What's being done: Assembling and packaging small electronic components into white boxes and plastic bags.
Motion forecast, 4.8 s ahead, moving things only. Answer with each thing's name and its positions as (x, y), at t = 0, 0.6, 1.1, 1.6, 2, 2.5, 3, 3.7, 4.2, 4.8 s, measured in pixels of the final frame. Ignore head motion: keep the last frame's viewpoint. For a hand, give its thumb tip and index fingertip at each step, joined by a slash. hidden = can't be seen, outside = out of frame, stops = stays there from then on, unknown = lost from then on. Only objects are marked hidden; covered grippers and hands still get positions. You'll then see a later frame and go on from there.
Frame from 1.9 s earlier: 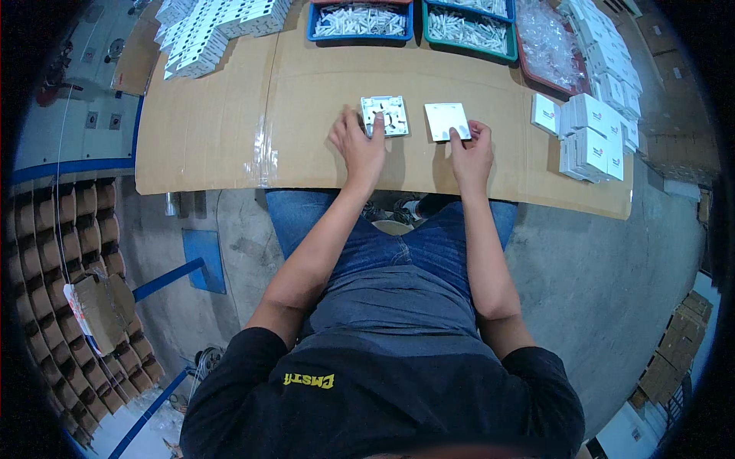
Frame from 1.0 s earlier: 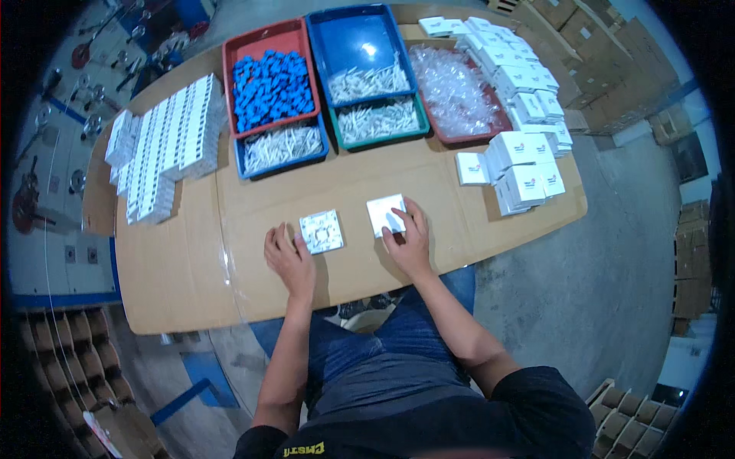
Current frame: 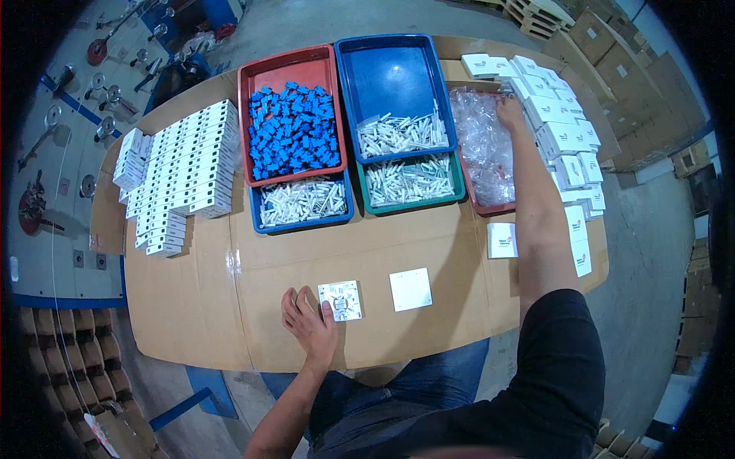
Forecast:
small clear plastic bag: hidden (513, 90) (467, 262) (400, 349) (366, 337) (382, 355) (361, 338) (354, 349) stops
left hand: (325, 303)/(302, 290) (329, 299)/(300, 287) (348, 295)/(355, 285) (382, 334)/(387, 328) (339, 332)/(345, 326) (380, 363)/(377, 352) (361, 356)/(356, 355) (334, 348)/(346, 333) (329, 354)/(336, 342) (327, 353)/(334, 342)
right hand: (496, 99)/(497, 97) (524, 99)/(525, 90) (496, 265)/(495, 238) (434, 322)/(433, 293) (386, 346)/(381, 341) (385, 345)/(384, 345) (370, 345)/(376, 340) (366, 350)/(362, 343) (369, 349)/(368, 341) (371, 349)/(361, 342)

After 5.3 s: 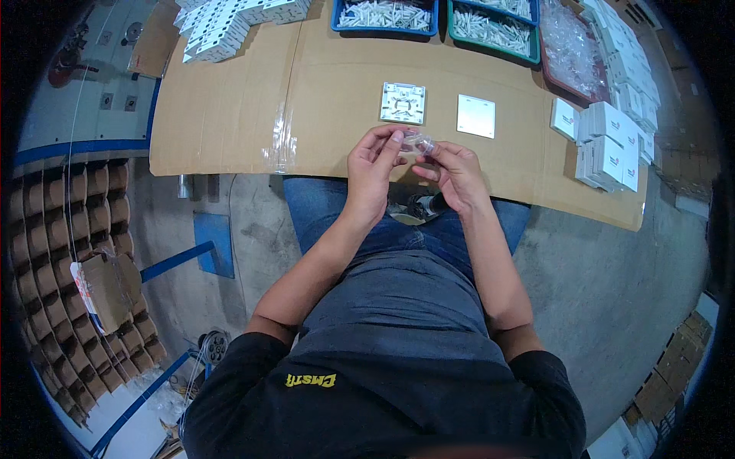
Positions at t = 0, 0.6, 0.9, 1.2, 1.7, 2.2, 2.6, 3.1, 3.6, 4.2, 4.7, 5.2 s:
small clear plastic bag: (416, 143) (407, 153) (411, 147) (412, 159) (424, 168) (415, 163) (414, 160) (420, 164) (414, 154) (372, 118) (375, 121) (375, 124)
left hand: (397, 133)/(405, 128) (415, 161)/(419, 128) (415, 159)/(412, 132) (424, 173)/(411, 134) (436, 185)/(427, 142) (430, 178)/(413, 135) (433, 177)/(411, 129) (432, 178)/(419, 138) (432, 174)/(416, 133) (382, 119)/(377, 109) (387, 124)/(379, 114) (384, 128)/(376, 117)
right hand: (431, 144)/(420, 144) (420, 147)/(423, 149) (431, 141)/(432, 139) (429, 141)/(409, 145) (434, 143)/(410, 143) (434, 156)/(403, 162) (437, 159)/(404, 163) (424, 171)/(402, 169) (433, 148)/(420, 156) (509, 29)/(507, 26) outside outside

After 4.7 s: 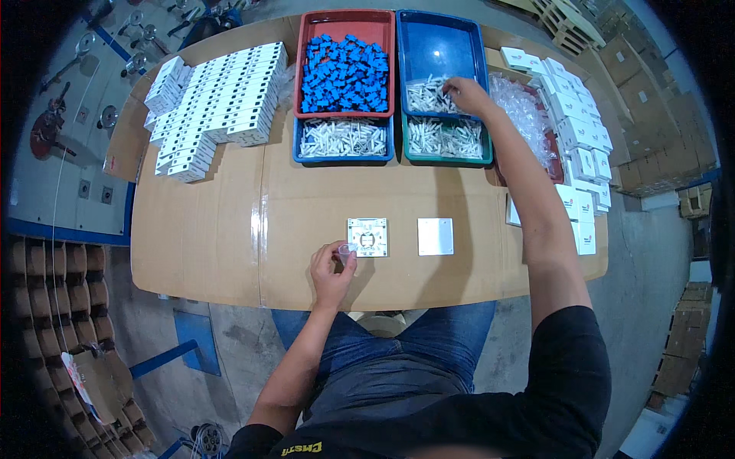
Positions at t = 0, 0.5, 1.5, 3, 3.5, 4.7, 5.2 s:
small clear plastic bag: (342, 252) (342, 255) (333, 253) (379, 298) (381, 296) (359, 300) (345, 287)
left hand: (353, 254)/(345, 245) (351, 257)/(343, 248) (342, 250)/(334, 239) (396, 307)/(386, 287) (395, 306)/(384, 287) (359, 298)/(367, 282) (321, 276)/(360, 266)
right hand: (450, 91)/(445, 91) (440, 89)/(442, 86) (465, 135)/(457, 124) (382, 313)/(381, 295) (382, 307)/(376, 299) (451, 139)/(451, 134) (435, 202)/(434, 194)

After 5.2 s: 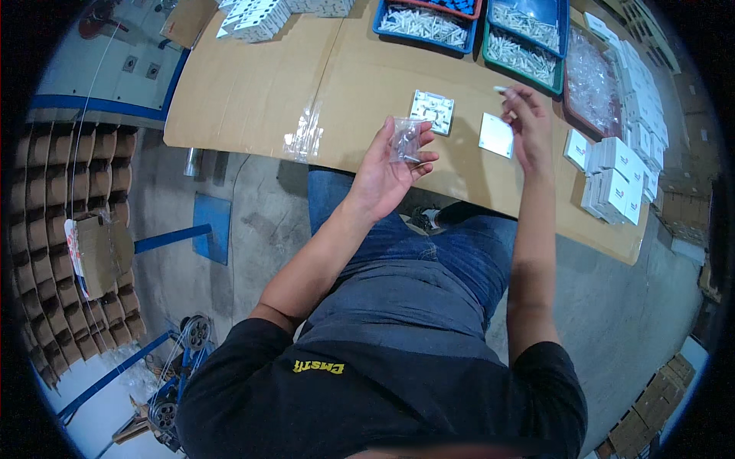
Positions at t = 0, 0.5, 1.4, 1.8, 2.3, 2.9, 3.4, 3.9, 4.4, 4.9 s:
small clear plastic bag: (404, 140) (424, 151) (419, 159) (418, 152) (400, 158) (390, 158) (387, 133) (408, 132) (409, 140) (416, 143)
small white plastic piece: (501, 90) (441, 132) hidden hidden hidden hidden hidden hidden hidden hidden
small white plastic piece: hidden hidden hidden hidden hidden hidden (455, 20) (421, 106) (415, 115) hidden
left hand: (383, 119)/(424, 124) (407, 132)/(444, 144) (406, 139)/(438, 149) (399, 132)/(435, 142) (391, 142)/(418, 150) (379, 142)/(412, 149) (366, 118)/(408, 124) (390, 109)/(432, 119) (389, 116)/(434, 128) (395, 118)/(435, 132)
right hand: (509, 94)/(508, 89) (451, 138)/(450, 130) (411, 147)/(416, 156) (415, 136)/(412, 144) (454, 39)/(452, 37) (452, 34)/(449, 35) (454, 20)/(453, 22) (429, 98)/(433, 96) (419, 114)/(416, 108) (420, 124)/(400, 122)

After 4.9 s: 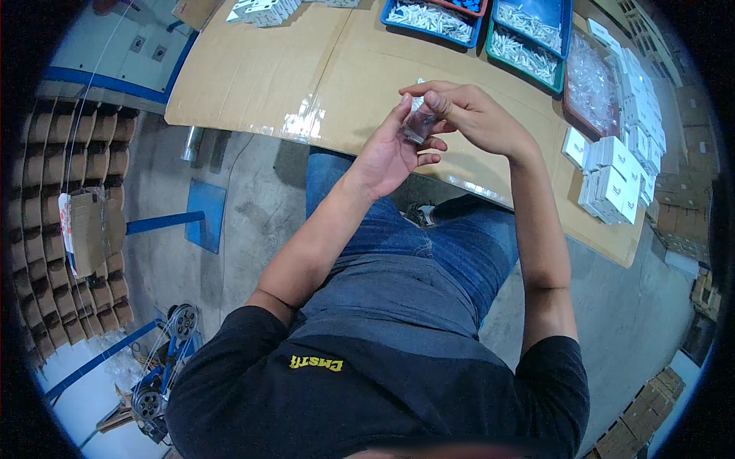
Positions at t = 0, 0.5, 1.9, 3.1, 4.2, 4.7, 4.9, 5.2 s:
small clear plastic bag: (419, 122) (415, 125) (416, 109) (418, 127) (427, 150) (418, 119) (437, 101) (435, 112)
thin white stick: hidden hidden hidden hidden hidden (537, 45) (512, 67) (468, 99)
left hand: (400, 97)/(438, 114) (397, 102)/(428, 121) (395, 86)/(437, 102) (399, 108)/(434, 123) (419, 131)/(447, 147) (400, 98)/(437, 114) (422, 81)/(459, 99) (420, 90)/(458, 109)
right hand: (424, 100)/(404, 101) (432, 113)/(426, 112) (505, 73)/(502, 67) (433, 105)/(425, 112) (545, 41)/(551, 45) (536, 47)/(537, 49) (509, 82)/(513, 84) (488, 109)/(488, 105)

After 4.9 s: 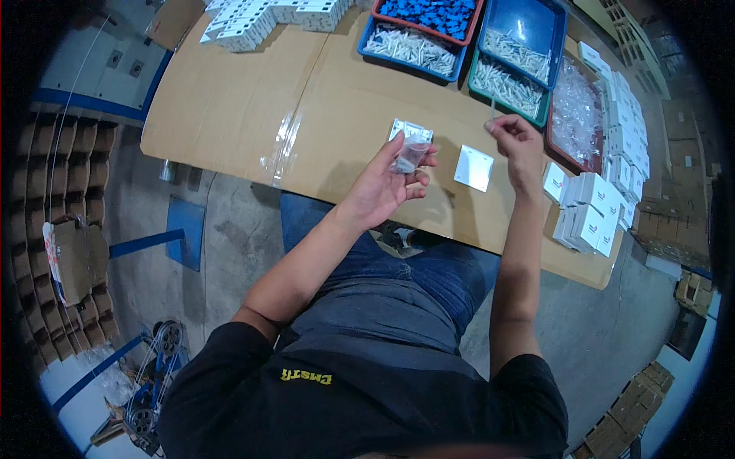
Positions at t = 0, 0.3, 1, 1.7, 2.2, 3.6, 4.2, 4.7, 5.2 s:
small clear plastic bag: (410, 155) (408, 167) (396, 193) (407, 200) (419, 179) (409, 189) (407, 193) (410, 197) (408, 199)
thin white stick: (493, 109) (443, 153) (398, 184) (407, 204) (420, 183) (411, 194) (408, 198) (411, 203) hidden
left hand: (395, 134)/(434, 150) (393, 146)/(432, 161) (381, 167)/(420, 178) (400, 197)/(407, 188) (405, 180)/(406, 169) (397, 177)/(399, 168) (398, 180)/(399, 172) (402, 183)/(405, 174) (405, 186)/(407, 175)
right hand: (488, 125)/(493, 126) (463, 164)/(464, 159) (410, 187)/(408, 176) (428, 204)/(438, 195) (442, 182)/(441, 171) (428, 182)/(425, 178) (421, 184)/(419, 178) (423, 184)/(423, 180) (413, 188)/(414, 184)

